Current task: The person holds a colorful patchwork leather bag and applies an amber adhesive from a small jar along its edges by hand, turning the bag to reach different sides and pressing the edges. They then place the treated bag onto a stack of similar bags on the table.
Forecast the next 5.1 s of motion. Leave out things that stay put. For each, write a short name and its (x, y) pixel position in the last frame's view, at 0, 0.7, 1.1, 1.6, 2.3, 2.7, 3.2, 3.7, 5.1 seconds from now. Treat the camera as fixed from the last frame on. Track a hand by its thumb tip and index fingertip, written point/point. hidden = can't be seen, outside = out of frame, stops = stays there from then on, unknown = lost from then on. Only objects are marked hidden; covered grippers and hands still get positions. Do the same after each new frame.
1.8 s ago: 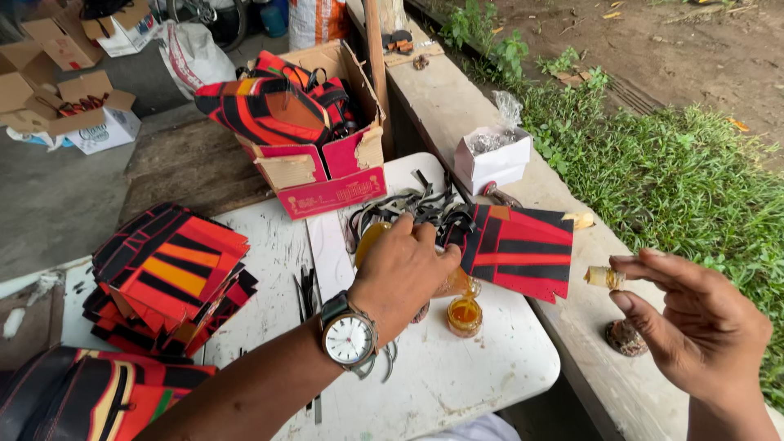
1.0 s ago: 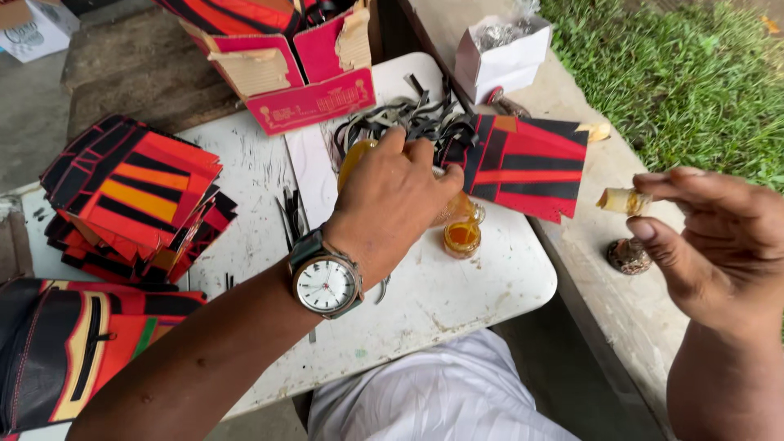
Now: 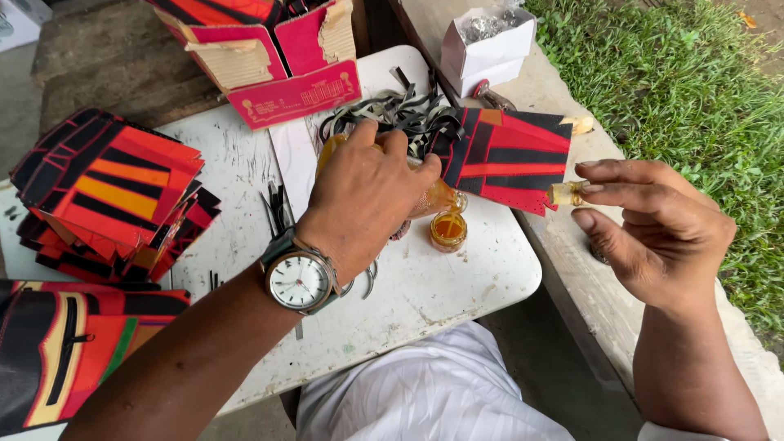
glass bottle of amber adhesive: (392, 180) (389, 186) (385, 183) (387, 183) (378, 192) (381, 200) (385, 206) (380, 210) (369, 202)
small cork stopper: (567, 194) (559, 194) (558, 190) (555, 189) (551, 198) (538, 199) (525, 206) (514, 206) (446, 198)
left hand: (392, 205)/(428, 157) (390, 193)/(419, 161) (373, 191)/(414, 158) (378, 186)/(415, 159) (356, 226)/(404, 175) (372, 205)/(400, 180) (362, 215)/(403, 169) (354, 213)/(396, 178) (357, 229)/(382, 174)
right hand: (582, 214)/(592, 197) (569, 212)/(583, 191) (568, 208)/(582, 190) (565, 205)/(575, 186) (561, 221)/(568, 200) (550, 216)/(558, 192) (537, 222)/(541, 202) (526, 223)/(529, 205) (449, 209)/(450, 196)

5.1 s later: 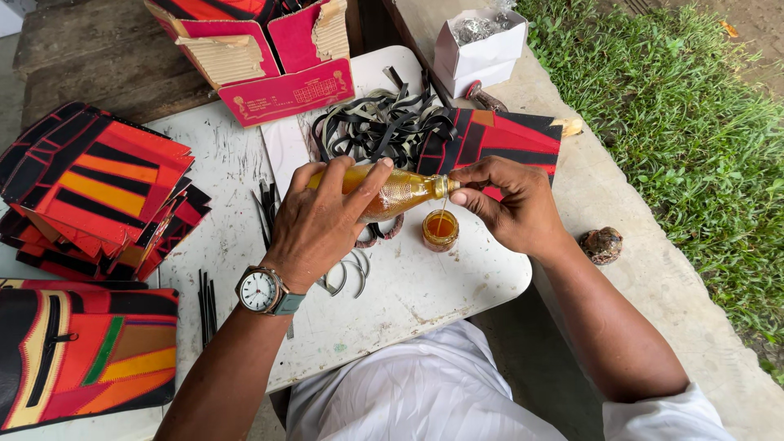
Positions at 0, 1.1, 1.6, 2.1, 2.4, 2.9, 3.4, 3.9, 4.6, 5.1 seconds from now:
glass bottle of amber adhesive: (374, 191) (373, 185) (376, 237) (525, 26) outside (574, 44) (536, 60) (545, 67) stops
small cork stopper: (452, 186) (454, 179) (436, 228) (717, 1) outside outside (566, 12) stops
left hand: (361, 219)/(388, 162) (367, 212)/(388, 156) (358, 247)/(385, 213) (501, 63)/outside (649, 18)/outside (405, 323)/(402, 279) (347, 341)/(336, 314) (419, 328)/(412, 300) (315, 246)/(365, 218) (314, 231)/(347, 194)
right hand: (454, 198)/(456, 185) (457, 192)/(459, 178) (446, 215)/(443, 202) (562, 144)/(568, 52) outside (520, 42)/(583, 3) (498, 71)/(573, 23) (589, 88)/(625, 37) (354, 300)/(341, 258) (350, 326)/(349, 236)

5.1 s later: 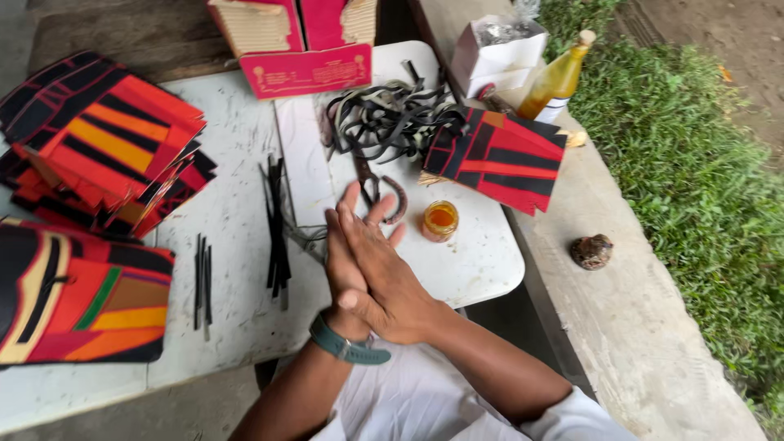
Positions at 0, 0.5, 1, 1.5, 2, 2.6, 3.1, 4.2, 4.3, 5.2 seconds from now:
patchwork leather bag with zipper: (497, 158) (497, 158) (533, 109) (497, 133) (357, 159) (339, 178) (334, 237) (325, 197) (323, 193) (312, 209)
left hand: (317, 211)/(351, 181) (344, 201)/(359, 173) (367, 219)/(356, 189) (399, 176)/(404, 116) (307, 191)/(302, 154) (302, 198)/(296, 153) (290, 230)/(290, 201) (303, 247)/(296, 224) (298, 241)/(290, 216) (278, 220)/(273, 181)
right hand: (343, 304)/(351, 219) (481, 218)/(491, 157) (590, 103)/(589, 79) (576, 127)/(638, 19) (523, 178)/(453, 161) (441, 263)/(441, 183) (429, 245)/(449, 224) (410, 185)/(428, 145) (403, 180)/(421, 136) (419, 233)/(413, 204)

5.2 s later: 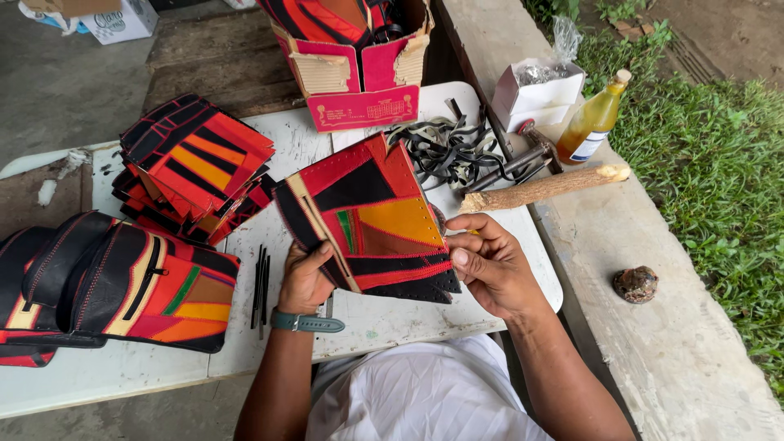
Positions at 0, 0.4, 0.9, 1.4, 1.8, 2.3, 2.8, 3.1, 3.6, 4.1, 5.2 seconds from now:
patchwork leather bag with zipper: (368, 223) (355, 226) (375, 211) (390, 215) (374, 185) (391, 192) (398, 222) (392, 169) (438, 223) (391, 241) (413, 278)
left hand: (333, 236)/(332, 202) (322, 230)/(313, 194) (332, 240)/(326, 218) (354, 259)/(352, 240) (342, 237)/(336, 211) (356, 238)/(354, 217) (355, 249)/(353, 224) (357, 242)/(362, 220) (415, 314)/(439, 302) (335, 243)/(336, 224) (369, 279)/(371, 261)
right hand: (459, 255)/(454, 228) (451, 258)/(434, 238) (452, 212)/(477, 172) (464, 185)/(488, 175) (492, 192)/(507, 158) (484, 221)/(506, 172) (484, 231)/(497, 190) (518, 206)/(510, 171) (535, 185)/(483, 169) (459, 235)/(474, 178) (455, 233)/(469, 201)

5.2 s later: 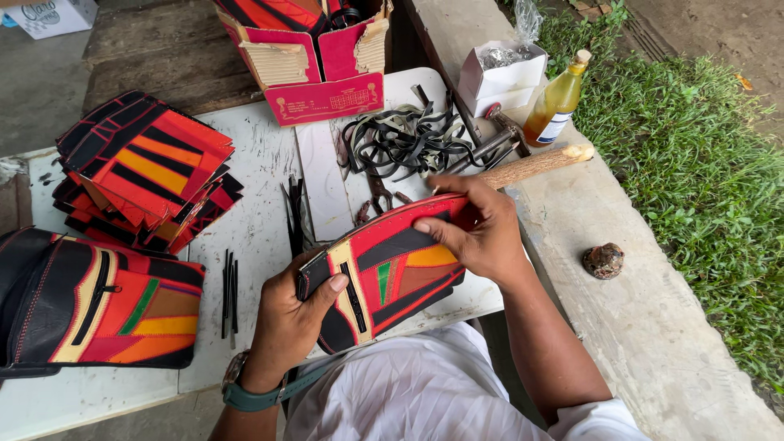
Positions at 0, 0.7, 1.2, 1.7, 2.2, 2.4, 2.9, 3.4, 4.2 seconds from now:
patchwork leather bag with zipper: (386, 272) (393, 276) (390, 277) (384, 270) (381, 271) (383, 273) (401, 276) (412, 284) (412, 283)
left hand: (340, 277)/(342, 257) (351, 275)/(352, 262) (348, 277)/(348, 265) (337, 274)/(342, 255) (335, 278)/(337, 259) (333, 279)/(337, 260) (352, 279)/(358, 258) (371, 283)/(376, 267) (367, 281)/(372, 265)
right hand: (426, 223)/(438, 190) (440, 185)/(442, 202) (433, 217)/(435, 208) (507, 162)/(504, 172) (495, 195)/(494, 173) (506, 189)/(512, 198) (539, 196)/(549, 212) (448, 232)/(461, 223) (459, 229)/(471, 215)

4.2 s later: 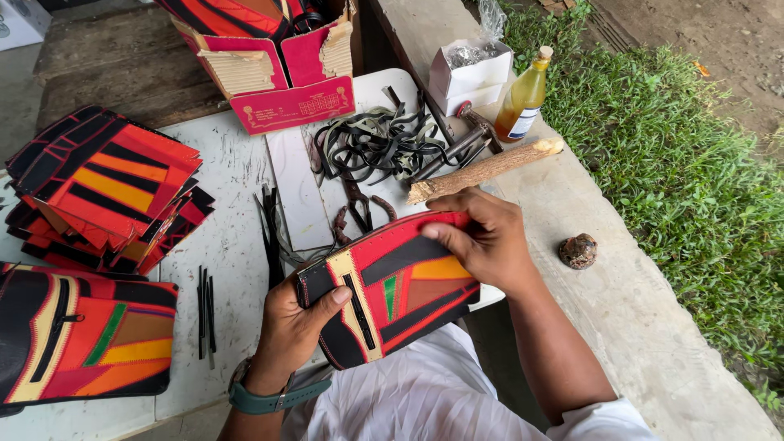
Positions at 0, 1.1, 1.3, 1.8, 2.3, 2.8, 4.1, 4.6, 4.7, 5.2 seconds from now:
patchwork leather bag with zipper: (390, 287) (391, 284) (392, 280) (365, 235) (351, 227) (355, 240) (344, 227) (327, 220) (314, 209) (311, 204)
left hand: (344, 288)/(349, 271) (346, 286)/(351, 268) (351, 284)/(356, 266) (295, 247)/(296, 224) (299, 262)/(293, 239) (304, 266)/(301, 243) (290, 260)/(280, 239) (273, 261)/(260, 239) (264, 259)/(249, 241) (250, 263)/(232, 242)
right hand: (432, 230)/(444, 215) (435, 225)/(438, 211) (460, 164)/(453, 181) (505, 228)/(455, 186) (472, 206)/(445, 182) (440, 197)/(448, 215) (530, 150)/(478, 139) (432, 220)/(450, 165) (449, 201)/(456, 166) (415, 215)/(438, 159)

